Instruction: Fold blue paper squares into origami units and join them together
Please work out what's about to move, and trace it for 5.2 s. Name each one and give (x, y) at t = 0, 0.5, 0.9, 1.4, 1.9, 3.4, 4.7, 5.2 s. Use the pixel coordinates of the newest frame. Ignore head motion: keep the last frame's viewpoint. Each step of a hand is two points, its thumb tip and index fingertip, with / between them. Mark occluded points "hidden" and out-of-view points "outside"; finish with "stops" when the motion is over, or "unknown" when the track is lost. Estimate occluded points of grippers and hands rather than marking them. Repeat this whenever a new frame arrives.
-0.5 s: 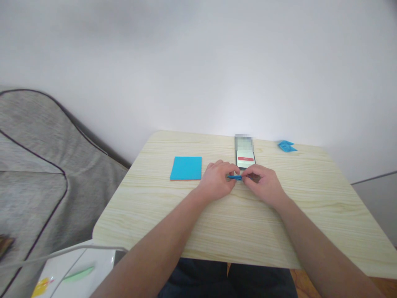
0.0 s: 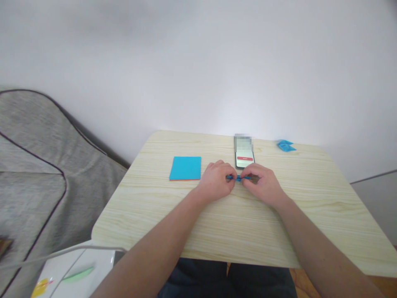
blue origami unit: (238, 178) (238, 179) (238, 179) (239, 178) (239, 179) (243, 182) (280, 161) (288, 151)
left hand: (233, 180)/(237, 180) (237, 183)/(237, 181) (237, 183)/(237, 180) (231, 177)/(237, 178) (232, 177)/(236, 179) (233, 178)/(238, 179) (234, 176)/(242, 170) (234, 176)/(241, 170)
right hand: (246, 180)/(241, 179) (243, 178)/(242, 181) (240, 178)/(240, 180) (242, 180)/(238, 180) (240, 180)/(239, 180) (255, 185)/(249, 180) (291, 166)/(285, 164) (298, 155)/(293, 153)

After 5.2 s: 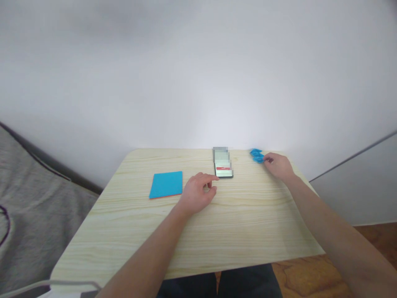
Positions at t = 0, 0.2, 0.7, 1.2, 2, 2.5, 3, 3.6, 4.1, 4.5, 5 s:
blue paper sheet: (167, 185) (167, 185) (167, 185) (167, 185) (166, 184) (167, 185) (202, 203) (213, 214) (217, 217) (214, 217) (213, 215)
left hand: (214, 187)/(219, 181) (213, 187)/(219, 181) (214, 187)/(219, 182) (169, 191)/(168, 176) (156, 183)/(159, 176) (156, 182)/(156, 183) (190, 211)/(198, 205) (216, 228)/(220, 227) (208, 227)/(210, 217) (203, 230)/(204, 215) (202, 225)/(207, 220)
right hand: (267, 161)/(263, 160) (268, 162)/(264, 159) (255, 171)/(254, 171) (199, 191)/(196, 188) (175, 193)/(176, 187) (179, 188)/(179, 180) (212, 197)/(211, 193) (229, 230)/(222, 225) (228, 216)/(226, 214) (224, 215)/(224, 214) (221, 214)/(224, 214)

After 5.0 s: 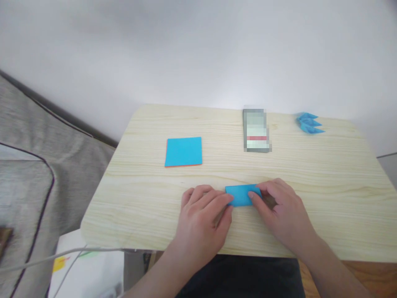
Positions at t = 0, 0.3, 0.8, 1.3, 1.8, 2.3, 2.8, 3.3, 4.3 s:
right hand: (252, 195)/(255, 195) (251, 193)/(254, 195) (249, 194)/(253, 194) (250, 196)/(254, 196) (249, 195)/(253, 195) (249, 195)/(254, 195) (251, 193)/(255, 187) (252, 193)/(254, 182) (242, 204)/(257, 188)

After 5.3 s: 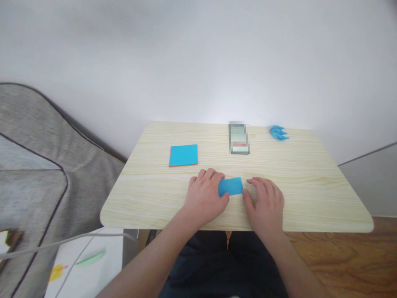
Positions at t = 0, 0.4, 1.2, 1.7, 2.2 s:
blue paper sheet: (230, 186) (232, 185) (247, 174) (246, 173) (258, 93)
left hand: (225, 192)/(225, 180) (228, 187)/(230, 183) (243, 176)/(247, 170) (242, 172)/(244, 172) (259, 78)/(253, 88)
right hand: (246, 190)/(248, 181) (248, 191)/(248, 182) (251, 179)/(249, 176) (256, 176)/(253, 173) (268, 87)/(264, 100)

